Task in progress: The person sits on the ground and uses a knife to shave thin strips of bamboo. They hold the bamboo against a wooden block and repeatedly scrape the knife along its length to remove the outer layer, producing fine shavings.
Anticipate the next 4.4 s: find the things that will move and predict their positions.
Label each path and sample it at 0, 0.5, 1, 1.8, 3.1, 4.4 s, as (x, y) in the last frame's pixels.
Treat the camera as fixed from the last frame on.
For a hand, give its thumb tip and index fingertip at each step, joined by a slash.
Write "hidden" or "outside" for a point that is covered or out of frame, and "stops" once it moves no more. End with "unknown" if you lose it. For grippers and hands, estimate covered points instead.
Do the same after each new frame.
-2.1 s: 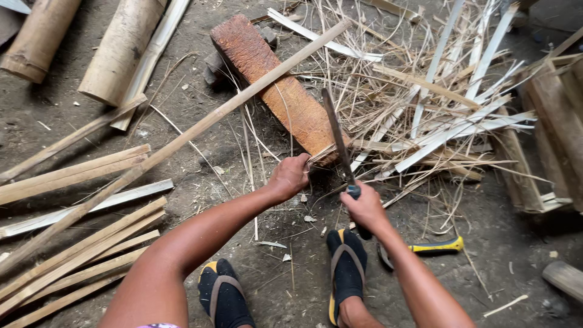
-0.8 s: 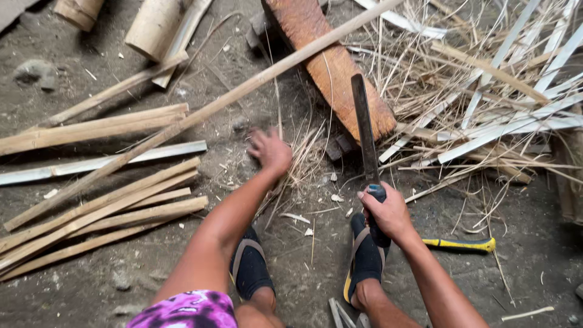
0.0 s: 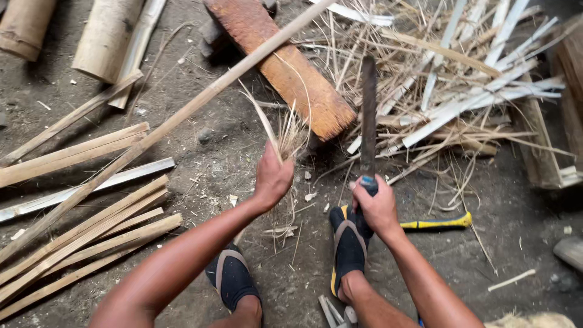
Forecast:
machete with dark handle: (368, 141) (405, 147) (386, 112) (368, 97) (349, 139) (378, 142)
long thin bamboo strip: (171, 124) (171, 124) (171, 124) (171, 124) (188, 120) (362, 82)
bunch of thin bamboo shavings: (287, 141) (376, 70) (337, 101) (345, 117) (391, 83) hidden
left hand: (289, 159)/(283, 149) (361, 92)/(360, 78) (306, 131)/(309, 126) (310, 140)/(308, 142) (259, 87)/(261, 75) (244, 172)/(237, 171)
right hand: (352, 184)/(357, 188) (375, 179)/(376, 185) (364, 173)/(374, 171) (356, 159)/(364, 157) (340, 175)/(346, 179) (368, 191)/(385, 181)

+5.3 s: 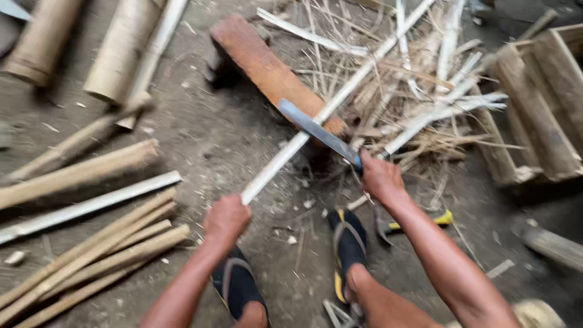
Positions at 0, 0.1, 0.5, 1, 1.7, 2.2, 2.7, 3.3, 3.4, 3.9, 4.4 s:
machete with dark handle: (326, 137) (316, 141) (289, 157) (286, 159) (335, 119) (326, 110) (341, 117) (299, 144) (325, 122) (312, 125) (330, 119)
long thin bamboo strip: (330, 108) (329, 106) (322, 106) (321, 110) (312, 121) (272, 140) (272, 157) (246, 170) (235, 178) (224, 181) (232, 174)
left hand: (248, 207)/(240, 208) (247, 207)/(239, 208) (232, 206)/(226, 209) (228, 209)/(221, 211) (204, 219)/(185, 207) (216, 203)/(210, 198) (187, 223)/(183, 219) (233, 176)/(235, 174) (208, 186)/(207, 190) (204, 189)/(199, 198) (208, 194)/(200, 190)
right hand: (358, 181)/(358, 167) (341, 189)/(350, 175) (333, 196)/(332, 181) (342, 191)/(340, 175) (368, 153)/(375, 139) (354, 163)/(354, 153) (367, 164)/(373, 138) (355, 179)/(346, 162) (355, 170)/(356, 157) (335, 177)/(339, 155) (357, 163)/(361, 151)

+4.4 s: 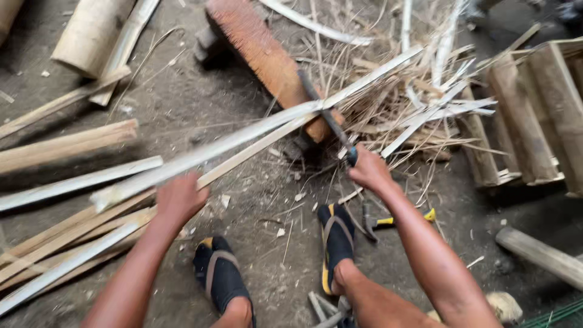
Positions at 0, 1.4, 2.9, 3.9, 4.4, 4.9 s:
machete with dark handle: (329, 118) (313, 126) (306, 122) (365, 177) (371, 151) (250, 168)
long thin bamboo strip: (223, 169) (107, 37) (125, 25) (131, 79) (108, 201) (188, 160)
left hand: (199, 189)/(190, 184) (130, 18)/(137, 12) outside/(197, 12) (95, 43)/(110, 49) (106, 204)/(106, 199) (181, 226)/(157, 212)
right hand: (353, 165)/(358, 153) (340, 188)/(354, 164) (327, 185)/(329, 172) (337, 186)/(340, 185) (334, 195)/(346, 193) (260, 216)/(268, 202)

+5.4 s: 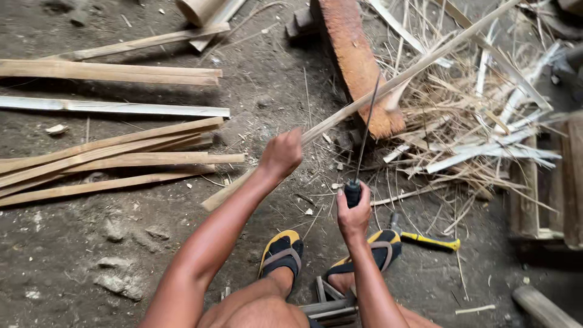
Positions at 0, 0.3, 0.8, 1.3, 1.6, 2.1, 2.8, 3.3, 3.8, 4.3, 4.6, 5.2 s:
machete with dark handle: (364, 141) (375, 151) (393, 129) (322, 148) (294, 168) (312, 155) (347, 129) (354, 126) (305, 151) (300, 164) (315, 143) (395, 107)
long thin bamboo strip: (360, 102) (392, 99) (365, 102) (344, 109) (346, 112) (354, 117) (342, 118) (344, 119) (353, 113) (352, 114) (344, 115) (335, 125)
left hand: (293, 145)/(294, 143) (286, 152)/(294, 131) (308, 157)/(291, 156) (278, 170)/(270, 173) (269, 168)/(262, 176) (272, 173)/(266, 174) (242, 182)/(232, 184) (246, 177)/(249, 176) (288, 161)/(287, 164) (275, 165)/(268, 169) (261, 171)/(255, 177) (211, 186)/(209, 188)
right hand: (341, 194)/(356, 186) (358, 196)/(375, 189) (386, 167)/(401, 169) (340, 189)/(358, 186) (323, 206)/(341, 199) (326, 200)/(343, 198) (353, 178)/(370, 176) (365, 167)/(382, 169) (325, 197)/(340, 188) (342, 186)/(358, 179) (342, 182)/(359, 177) (404, 153)/(412, 152)

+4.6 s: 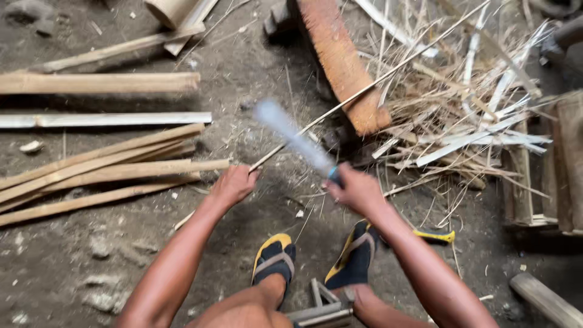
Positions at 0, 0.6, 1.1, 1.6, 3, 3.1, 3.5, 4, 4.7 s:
machete with dark handle: (301, 143) (380, 101) (394, 128) (341, 134) (402, 90) (354, 120) (315, 145) (337, 129) (376, 109)
long thin bamboo strip: (330, 113) (323, 123) (358, 110) (358, 111) (330, 121) (349, 121) (352, 113) (343, 112) (326, 129)
left hand: (251, 175)/(245, 181) (203, 193)/(202, 195) (283, 167)/(275, 171) (289, 171)/(279, 183) (225, 191)/(213, 194) (254, 177)/(245, 177) (268, 162)/(261, 169) (254, 170)/(244, 174) (236, 197)/(224, 196)
right hand: (330, 181)/(348, 174) (392, 146)/(401, 144) (423, 163)/(437, 158) (354, 178)/(373, 177) (406, 131)/(421, 133) (371, 154)/(385, 155) (345, 179)/(361, 177) (368, 168)/(382, 165) (396, 143)/(411, 149)

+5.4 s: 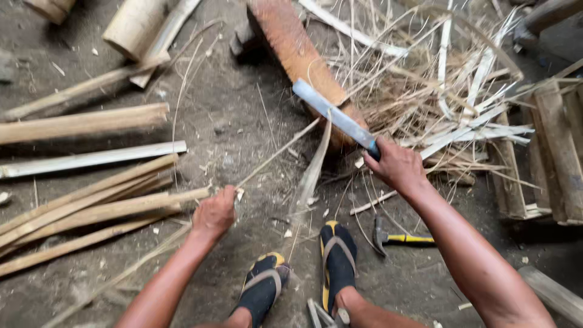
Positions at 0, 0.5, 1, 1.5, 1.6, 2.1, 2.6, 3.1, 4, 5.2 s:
machete with dark handle: (337, 118) (347, 103) (287, 157) (297, 155) (309, 144) (320, 144) (288, 163) (316, 147) (324, 129) (306, 140)
long thin bamboo strip: (251, 176) (264, 155) (258, 164) (256, 169) (247, 173) (238, 179) (255, 170) (231, 178) (243, 174) (252, 162)
left hand: (230, 192)/(230, 190) (225, 197)/(220, 197) (260, 170)/(260, 174) (259, 171)/(249, 181) (245, 179)/(242, 186) (233, 186)/(228, 197) (258, 174)/(246, 180) (217, 194)/(209, 197) (252, 167)/(249, 171) (261, 165)/(256, 172)
right hand: (352, 158)/(367, 153) (366, 142)/(384, 139) (337, 184)/(349, 163) (332, 187)/(348, 179) (342, 183)/(356, 173) (365, 169)/(373, 157) (332, 191)/(348, 180) (362, 168)/(374, 163) (342, 174)/(363, 173) (337, 180)/(356, 172)

